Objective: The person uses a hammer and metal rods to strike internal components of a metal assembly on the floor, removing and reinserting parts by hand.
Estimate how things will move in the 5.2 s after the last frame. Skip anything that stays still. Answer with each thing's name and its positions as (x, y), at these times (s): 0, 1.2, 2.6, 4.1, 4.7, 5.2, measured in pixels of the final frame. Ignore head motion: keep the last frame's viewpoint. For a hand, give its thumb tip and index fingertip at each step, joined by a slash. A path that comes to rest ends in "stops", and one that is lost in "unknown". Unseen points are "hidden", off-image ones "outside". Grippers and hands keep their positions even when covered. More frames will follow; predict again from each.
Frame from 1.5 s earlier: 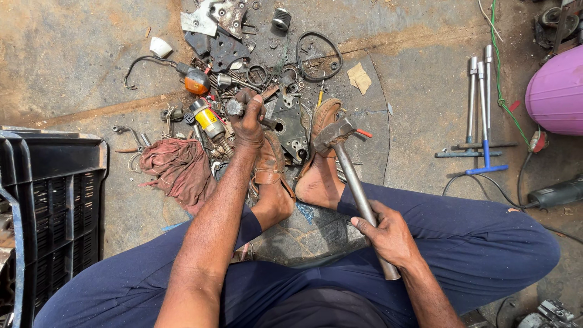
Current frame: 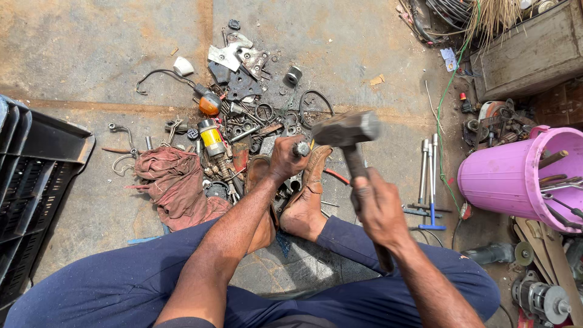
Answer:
steel sledge hammer: (355, 164) (370, 203) (543, 172) (454, 189) (423, 193) (533, 208)
steel punch rod: (299, 151) (272, 133) (303, 141) (285, 129) (298, 140) (310, 144)
left hand: (310, 150)/(305, 148) (288, 130)/(282, 138) (314, 142)/(309, 136) (301, 130)/(297, 127) (314, 136)/(305, 142) (313, 145)/(310, 143)
right hand: (365, 179)/(359, 188) (373, 211)/(359, 224) (503, 220)/(450, 208) (448, 216)/(425, 214) (421, 215)/(401, 218) (533, 219)/(483, 204)

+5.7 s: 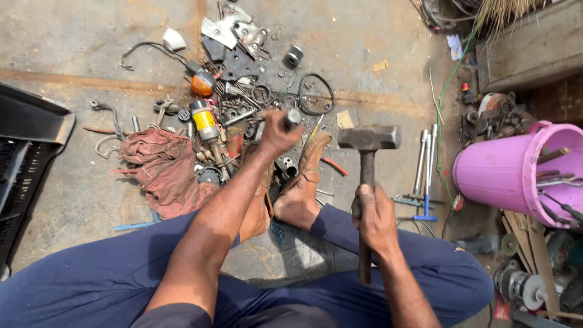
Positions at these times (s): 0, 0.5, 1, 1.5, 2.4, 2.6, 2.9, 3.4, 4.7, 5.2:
steel sledge hammer: (367, 173) (394, 187) (387, 195) (381, 196) (429, 163) (563, 194) (354, 159) (546, 203) (385, 205) (380, 201)
steel punch rod: (291, 121) (273, 109) (276, 114) (283, 115) (296, 128) (301, 128) (290, 121) (305, 134) (271, 95) (245, 119)
left hand: (298, 122)/(296, 123) (291, 109)/(282, 118) (295, 118)/(283, 125) (301, 126)/(290, 128) (310, 127)/(301, 133) (309, 131)/(306, 127) (301, 122)/(296, 125) (309, 135)/(306, 128) (292, 107)/(275, 100) (265, 126)/(243, 127)
right hand: (364, 188)/(358, 200) (393, 205)/(376, 212) (388, 210)/(372, 218) (382, 211)/(369, 224) (441, 197)/(412, 198) outside/(565, 220) (349, 164)/(344, 178) outside/(565, 207) (379, 198)/(379, 205) (372, 196)/(373, 202)

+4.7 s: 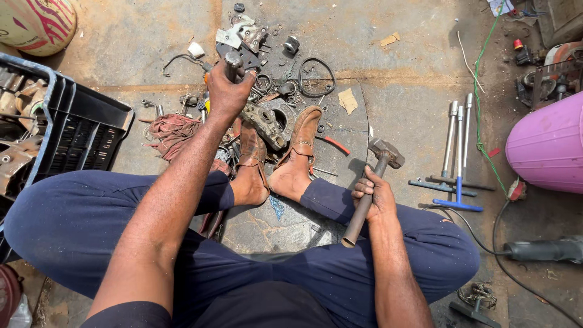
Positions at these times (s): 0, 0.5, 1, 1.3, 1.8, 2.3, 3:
steel punch rod: (231, 67) (235, 99) (254, 105) (261, 108) (267, 108) (278, 108) (275, 94)
grey metal engine casing: (270, 123) (268, 124) (272, 123) (274, 128) (274, 129) (289, 130) (277, 127)
left hand: (252, 75)/(239, 71) (252, 104)/(238, 108) (272, 102)/(257, 101) (277, 107)/(262, 109) (282, 111)/(271, 112) (289, 123)/(278, 105) (284, 108)/(275, 97)

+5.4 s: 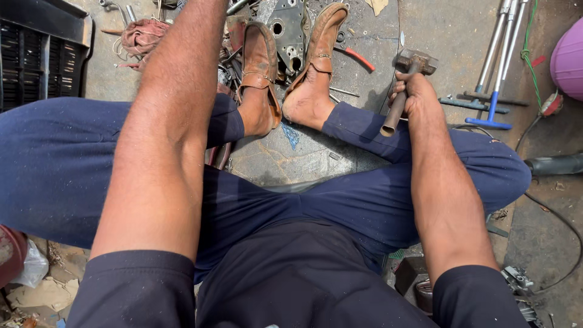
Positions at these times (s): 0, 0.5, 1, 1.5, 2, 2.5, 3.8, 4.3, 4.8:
steel sledge hammer: (409, 77) (405, 73) (403, 68) (403, 71) (402, 69) (405, 69) (359, 14) (357, 47) (340, 43)
right hand: (393, 69)/(396, 73) (394, 59)/(395, 58) (391, 55)/(392, 59) (391, 61)/(393, 66) (391, 61)/(394, 65) (393, 57)/(394, 62) (351, 42)/(344, 54) (354, 64)/(345, 81) (336, 61)/(333, 76)

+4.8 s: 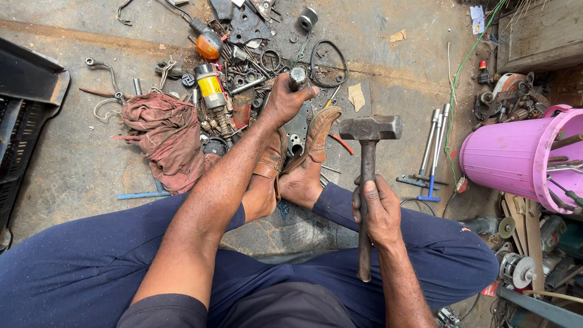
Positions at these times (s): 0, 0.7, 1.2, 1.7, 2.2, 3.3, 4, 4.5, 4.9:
steel sledge hammer: (368, 164) (363, 161) (362, 177) (360, 178) (358, 176) (342, 129) (373, 134) (385, 171) (381, 179)
steel punch rod: (296, 79) (286, 73) (299, 80) (282, 71) (290, 75) (301, 99) (316, 101) (273, 74) (281, 78)
left hand: (317, 90)/(307, 95) (294, 80)/(300, 80) (312, 87)/(307, 86) (297, 76)/(294, 80) (308, 80)/(305, 84) (313, 103)/(307, 108) (318, 101)/(315, 104) (292, 83)/(284, 92) (299, 89)/(290, 94)
right hand: (370, 182)/(356, 185) (364, 179)/(352, 184) (364, 194)/(352, 196) (361, 195)/(350, 198) (359, 193)/(348, 196) (345, 140)/(345, 152) (370, 145)/(364, 161) (377, 188)/(370, 197) (370, 195)/(365, 205)

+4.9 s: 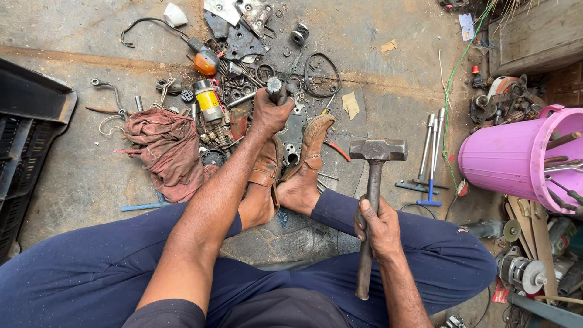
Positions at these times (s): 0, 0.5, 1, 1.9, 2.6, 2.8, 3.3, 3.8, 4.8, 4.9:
steel sledge hammer: (373, 184) (371, 185) (364, 188) (402, 177) (394, 180) (381, 178) (364, 192) (364, 201) (369, 209) (369, 210)
steel punch rod: (274, 90) (275, 95) (279, 100) (309, 129) (267, 87) (243, 75) (287, 86) (273, 77) (287, 98) (286, 97)
left hand: (292, 100)/(284, 105) (293, 104)/(284, 110) (296, 111)/(288, 113) (321, 126)/(315, 125) (290, 88)/(282, 94) (274, 77)/(262, 91) (302, 106)/(290, 85) (294, 99)/(279, 85) (298, 117)/(287, 91) (299, 117)/(286, 89)
right hand: (363, 200)/(360, 210) (362, 202)/(357, 212) (354, 204)/(352, 214) (401, 207)/(384, 202) (405, 190)/(379, 201) (393, 187)/(369, 199) (369, 199)/(354, 211) (367, 208)/(353, 221) (372, 220)/(358, 230) (370, 222)/(357, 232)

